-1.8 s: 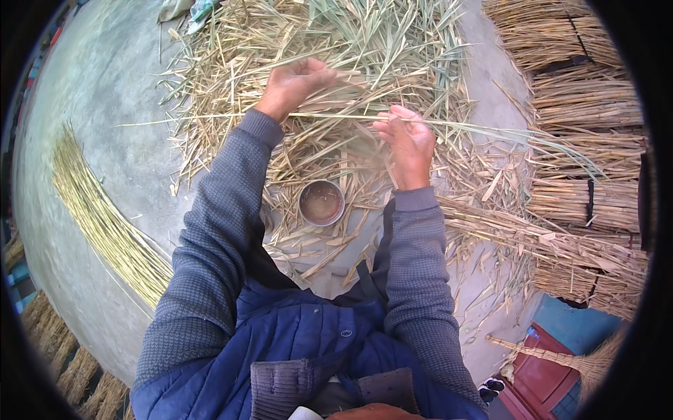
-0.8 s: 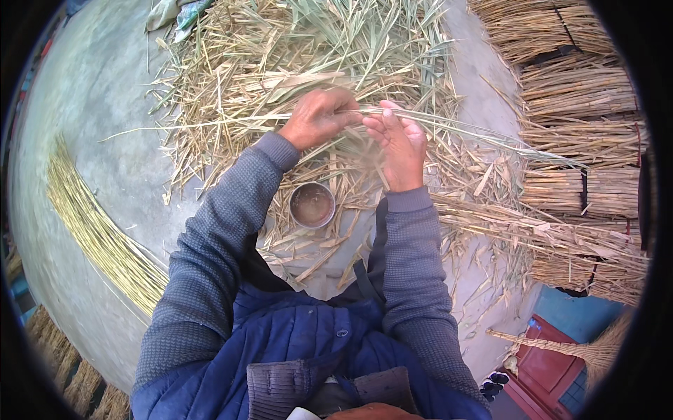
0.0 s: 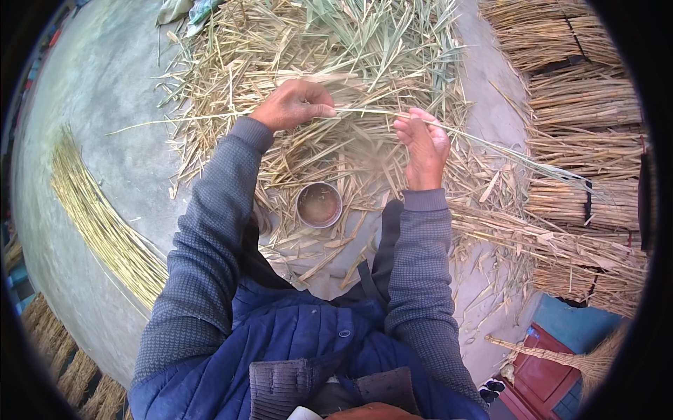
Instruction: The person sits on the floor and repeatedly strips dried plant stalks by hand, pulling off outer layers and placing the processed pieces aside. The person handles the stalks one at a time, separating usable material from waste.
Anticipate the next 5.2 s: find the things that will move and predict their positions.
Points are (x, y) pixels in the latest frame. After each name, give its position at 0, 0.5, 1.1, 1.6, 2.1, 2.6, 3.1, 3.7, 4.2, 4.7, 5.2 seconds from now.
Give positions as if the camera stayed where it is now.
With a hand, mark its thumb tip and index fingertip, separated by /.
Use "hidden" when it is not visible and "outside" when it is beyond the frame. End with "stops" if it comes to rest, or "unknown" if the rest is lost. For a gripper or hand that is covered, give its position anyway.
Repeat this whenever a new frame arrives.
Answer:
thin stalk with green leafy tip: (349, 109) (344, 120) (104, 168) hidden hidden hidden hidden hidden hidden hidden hidden
long dried tan stalk: hidden hidden hidden hidden hidden hidden (544, 302) (474, 106) (359, 98) (335, 107) (336, 108)
left hand: (331, 110)/(324, 105) (335, 122)/(329, 116) (156, 190)/(152, 188) (183, 292)/(178, 290) (183, 264)/(177, 258) (168, 273)/(161, 269) (171, 241)/(168, 237) (357, 137)/(347, 98) (307, 116)/(299, 103) (321, 117)/(316, 110) (314, 119)/(309, 109)
right hand: (414, 115)/(413, 110) (386, 128)/(392, 119) (423, 104)/(447, 98) (468, 163)/(472, 148) (467, 244)/(470, 241) (490, 234)/(489, 236) (527, 281)/(527, 281) (523, 94)/(504, 90) (390, 84)/(391, 84) (402, 92)/(396, 93) (394, 96)/(386, 102)

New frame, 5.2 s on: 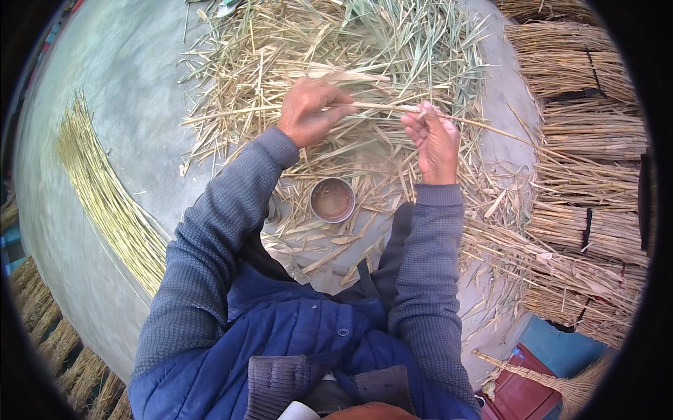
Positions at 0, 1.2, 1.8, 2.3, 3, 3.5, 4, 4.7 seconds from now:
long dried tan stalk: (373, 106) (380, 106) (384, 102) (385, 97) (402, 107) (405, 104) (392, 107) (392, 104)
left hand: (353, 113)/(348, 103) (335, 100)/(329, 88) (296, 76)/(285, 80) (289, 91)/(286, 92) (317, 82)/(312, 60) (300, 100)/(294, 93) (381, 107)/(376, 99) (367, 106)/(362, 101)
right hand: (428, 104)/(419, 108) (455, 114)/(449, 112) (466, 114)/(460, 119) (483, 117)/(477, 118) (453, 109)/(446, 111) (468, 113)/(459, 116) (426, 104)/(420, 111) (448, 107)/(442, 114)

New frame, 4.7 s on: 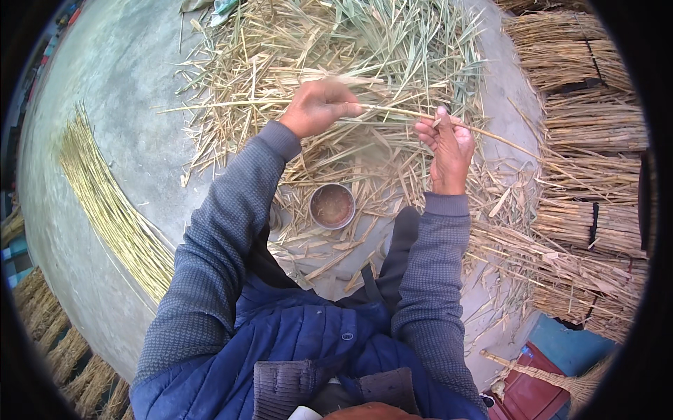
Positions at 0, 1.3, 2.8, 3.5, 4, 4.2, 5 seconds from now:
long dried tan stalk: (384, 108) (393, 114) (392, 117) (398, 117) (394, 110) (394, 112) (384, 115)
left hand: (358, 112)/(353, 107) (340, 83)/(337, 83) (335, 89)/(324, 73) (323, 76)/(315, 76) (347, 87)/(343, 92) (333, 77)/(322, 68) (379, 124)/(373, 112)
right hand: (442, 108)/(437, 115) (452, 119)/(451, 116) (438, 117)/(435, 117) (452, 118)/(448, 118) (446, 116)/(442, 111) (436, 116)/(435, 110) (416, 113)/(411, 113)

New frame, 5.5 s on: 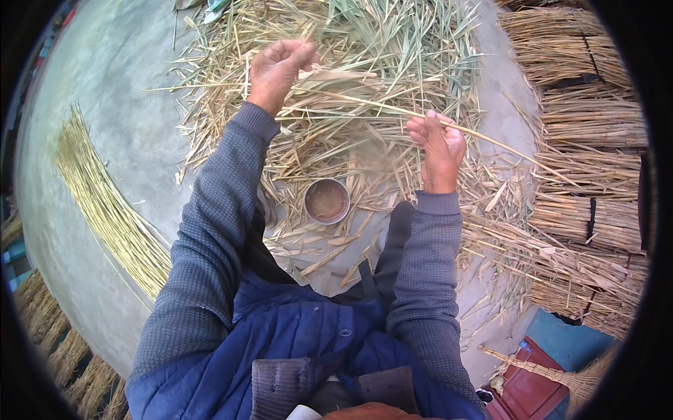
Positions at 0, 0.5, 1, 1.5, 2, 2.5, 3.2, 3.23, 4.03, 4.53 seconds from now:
long dried tan stalk: (376, 104) (378, 103) (386, 111) (383, 105) (377, 105) (341, 103) (344, 101) (343, 100) (269, 96) (268, 104)
left hand: (313, 51)/(309, 52) (351, 109)/(347, 96) (324, 73)/(319, 75) (346, 92)/(343, 89) (343, 105)/(337, 97) (367, 113)/(362, 106) (341, 106)/(336, 97) (336, 104)/(328, 97) (362, 101)/(355, 96) (378, 115)/(372, 107)
right hand: (433, 111)/(428, 113) (444, 111)/(437, 115) (447, 117)/(444, 116) (447, 118)/(446, 115) (422, 111)/(421, 108) (410, 109)/(406, 106) (418, 110)/(416, 108) (423, 110)/(420, 108) (420, 113)/(421, 112) (409, 110)/(405, 106)

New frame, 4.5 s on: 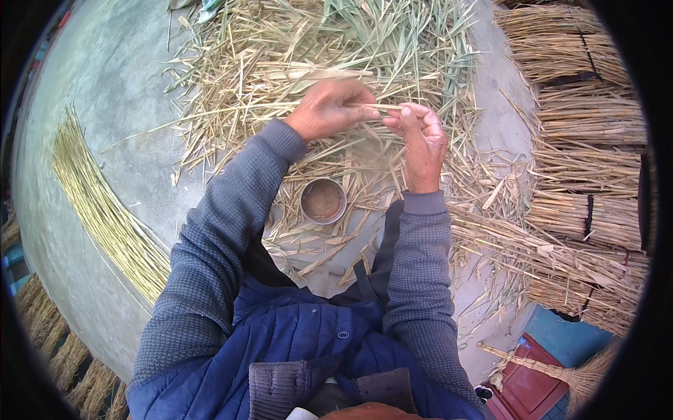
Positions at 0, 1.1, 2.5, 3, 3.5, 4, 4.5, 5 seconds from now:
long dried tan stalk: (263, 104) (265, 106) (100, 285) hidden hidden hidden hidden hidden
long thick yellow stalk: hidden hidden hidden hidden hidden (541, 247) (460, 147) (394, 92)
left hand: (375, 114)/(368, 106) (359, 117)/(351, 106) (146, 296)/(144, 295) (169, 245)/(173, 239) (182, 204)/(181, 199) (177, 194)/(173, 192) (332, 134)/(328, 111) (237, 61)/(229, 61)
right hand: (407, 109)/(402, 105) (412, 118)/(410, 117) (467, 128)/(465, 124) (452, 255)/(459, 244) (495, 251)/(498, 254) (534, 236)/(531, 234) (530, 171)/(518, 168) (459, 106)/(455, 116)

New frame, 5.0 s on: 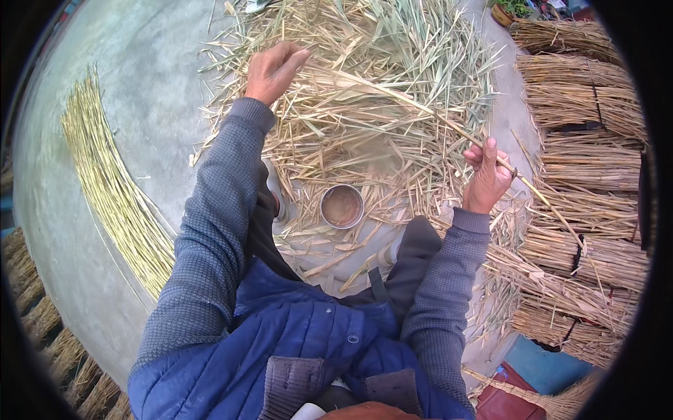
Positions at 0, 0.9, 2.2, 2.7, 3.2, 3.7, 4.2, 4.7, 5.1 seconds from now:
long thick yellow stalk: (442, 119) (450, 155) (445, 147) (448, 150) (441, 154) (433, 136) (434, 139) (423, 134) (417, 135)
left hand: (313, 57)/(303, 55) (399, 129)/(393, 123) (395, 136)/(394, 124) (386, 132)/(383, 127) (380, 109)/(373, 90) (364, 120)/(357, 111) (401, 134)/(397, 127) (402, 135)/(400, 123) (362, 78)/(349, 66)
right hand: (492, 139)/(486, 147) (483, 168)/(476, 167) (475, 157)/(468, 155) (468, 153)/(462, 152) (451, 153)/(449, 153) (484, 152)/(477, 150) (465, 146)/(461, 142) (467, 144)/(459, 145) (465, 146)/(458, 148)

